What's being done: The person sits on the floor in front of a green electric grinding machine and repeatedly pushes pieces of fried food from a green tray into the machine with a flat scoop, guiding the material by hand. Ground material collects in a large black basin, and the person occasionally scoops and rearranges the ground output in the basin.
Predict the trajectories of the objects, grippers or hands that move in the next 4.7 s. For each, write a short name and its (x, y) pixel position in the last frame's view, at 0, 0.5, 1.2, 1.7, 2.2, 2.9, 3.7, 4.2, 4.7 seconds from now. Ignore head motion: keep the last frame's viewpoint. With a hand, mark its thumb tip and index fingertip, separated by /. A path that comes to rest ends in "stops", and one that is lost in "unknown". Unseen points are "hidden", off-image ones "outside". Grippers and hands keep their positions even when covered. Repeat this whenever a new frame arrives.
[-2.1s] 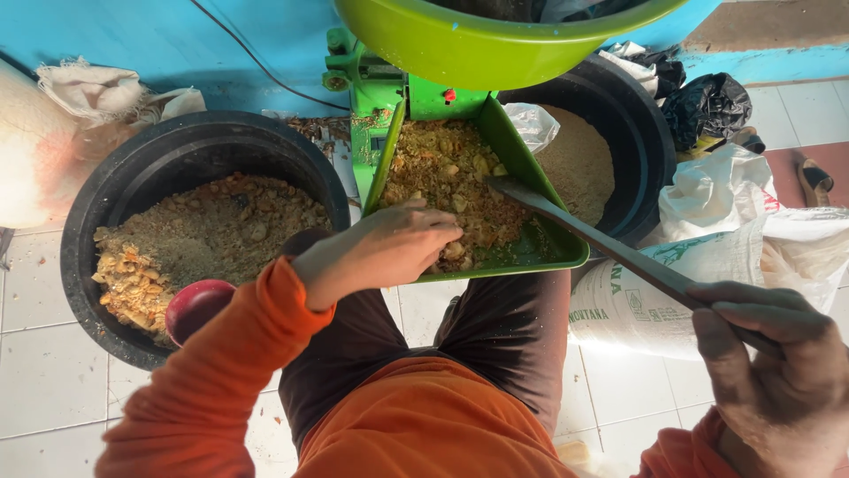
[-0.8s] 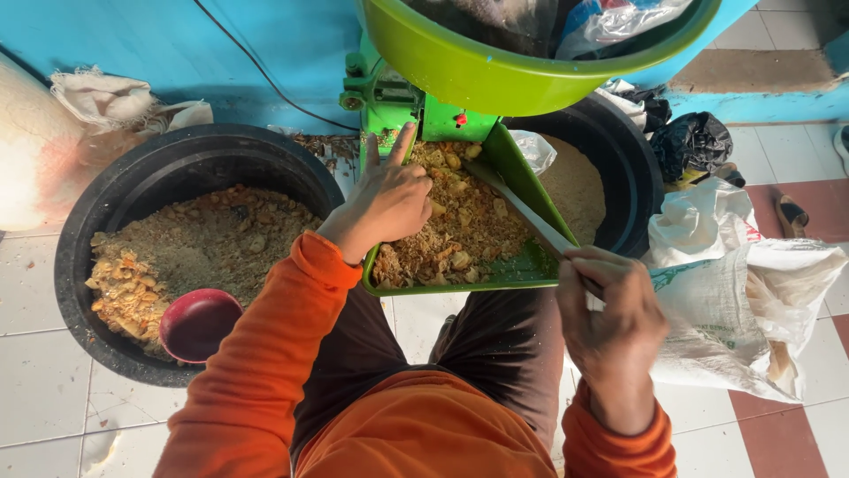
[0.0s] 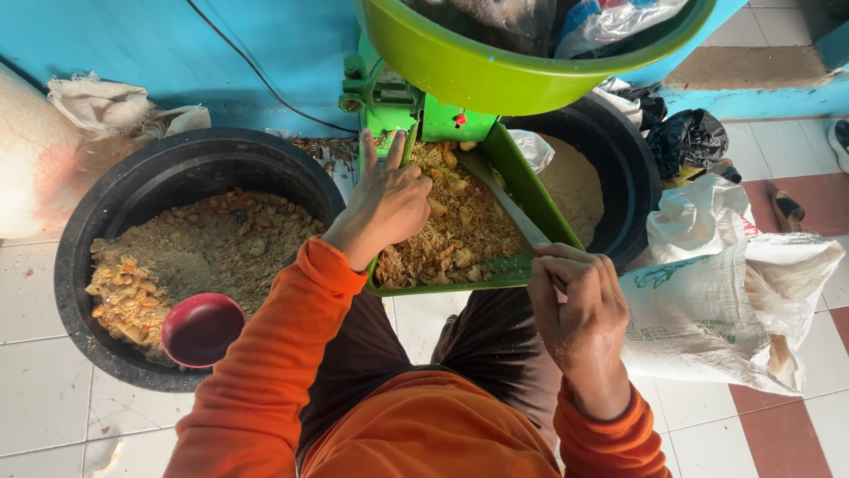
long flat wooden spatula: (515, 212) (508, 207) (479, 200) (497, 216) (502, 199) (483, 201) (509, 207) (500, 201) (489, 199)
left hand: (414, 194)/(417, 188) (423, 201)/(421, 197) (416, 203)/(430, 193) (420, 201)/(425, 187) (415, 192)/(396, 202) (432, 203)/(405, 201) (423, 203)/(415, 190) (420, 202)/(410, 196) (417, 201)/(403, 201)
right hand: (535, 257)/(547, 260) (533, 261)/(547, 263) (513, 258)/(526, 255) (522, 269)/(538, 271) (522, 253)/(534, 250) (503, 265)/(515, 263) (531, 267)/(544, 268) (516, 254)/(528, 255) (512, 251)/(525, 249)

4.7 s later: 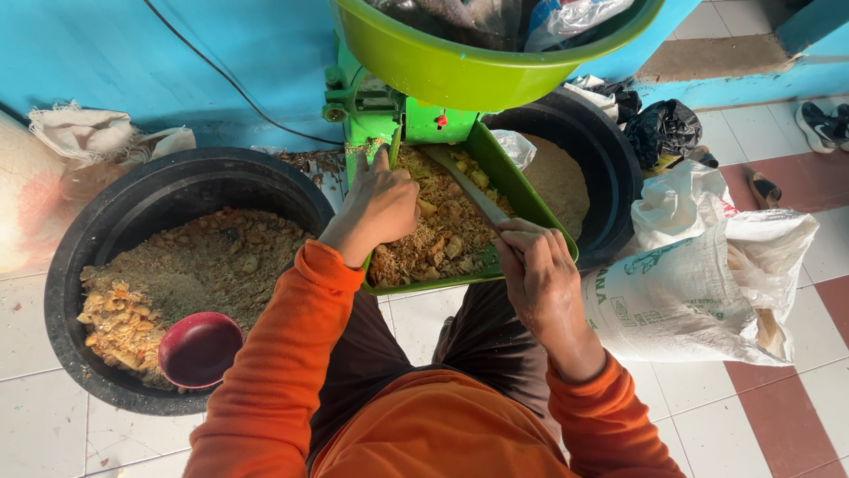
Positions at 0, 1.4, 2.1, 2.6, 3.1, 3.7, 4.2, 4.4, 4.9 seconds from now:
long flat wooden spatula: (475, 194) (478, 203) (519, 210) (547, 231) (556, 238) (569, 241) (552, 232) (545, 229) (509, 203)
left hand: (406, 204)/(392, 205) (410, 204)/(410, 188) (412, 207)/(415, 205) (412, 213)/(414, 201) (429, 156)/(430, 153) (413, 153)/(419, 156) (421, 154)/(436, 149) (415, 158)/(443, 147) (426, 217)/(420, 190)
right hand: (501, 243)/(513, 239) (512, 250)/(524, 247) (551, 261)/(568, 259) (585, 294)/(610, 288) (576, 307)/(600, 300) (571, 317)/(593, 308) (551, 303)/(571, 295) (554, 295)/(573, 287) (521, 271)/(533, 259)

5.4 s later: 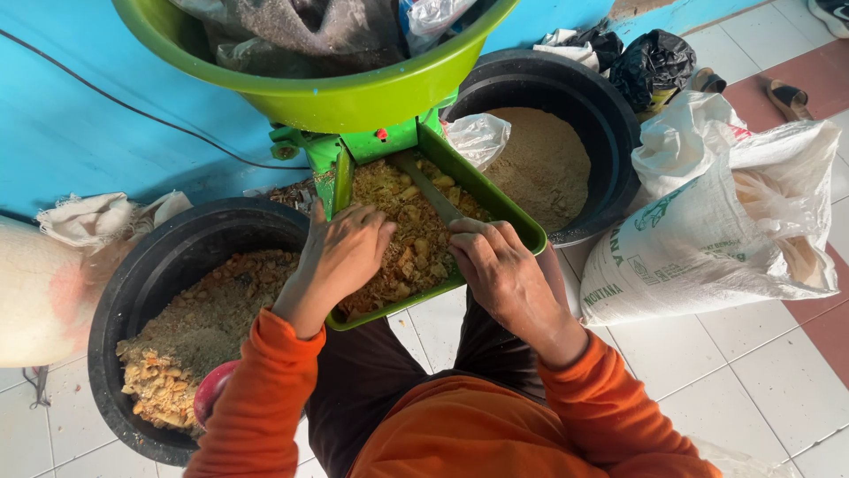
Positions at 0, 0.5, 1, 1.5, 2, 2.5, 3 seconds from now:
long flat wooden spatula: (435, 198) (430, 198) (465, 213) (417, 202) (500, 221) (462, 218) (421, 199)
left hand: (383, 228)/(377, 221) (343, 214)/(343, 231) (360, 191)/(363, 200) (372, 225)/(374, 216) (387, 225)/(387, 208) (389, 223)/(386, 205) (379, 226)/(382, 203)
right hand: (456, 251)/(455, 238) (456, 250)/(463, 240) (497, 274)/(504, 263) (440, 255)/(441, 246) (551, 274)/(564, 259) (502, 268)/(506, 261) (443, 251)/(444, 239)

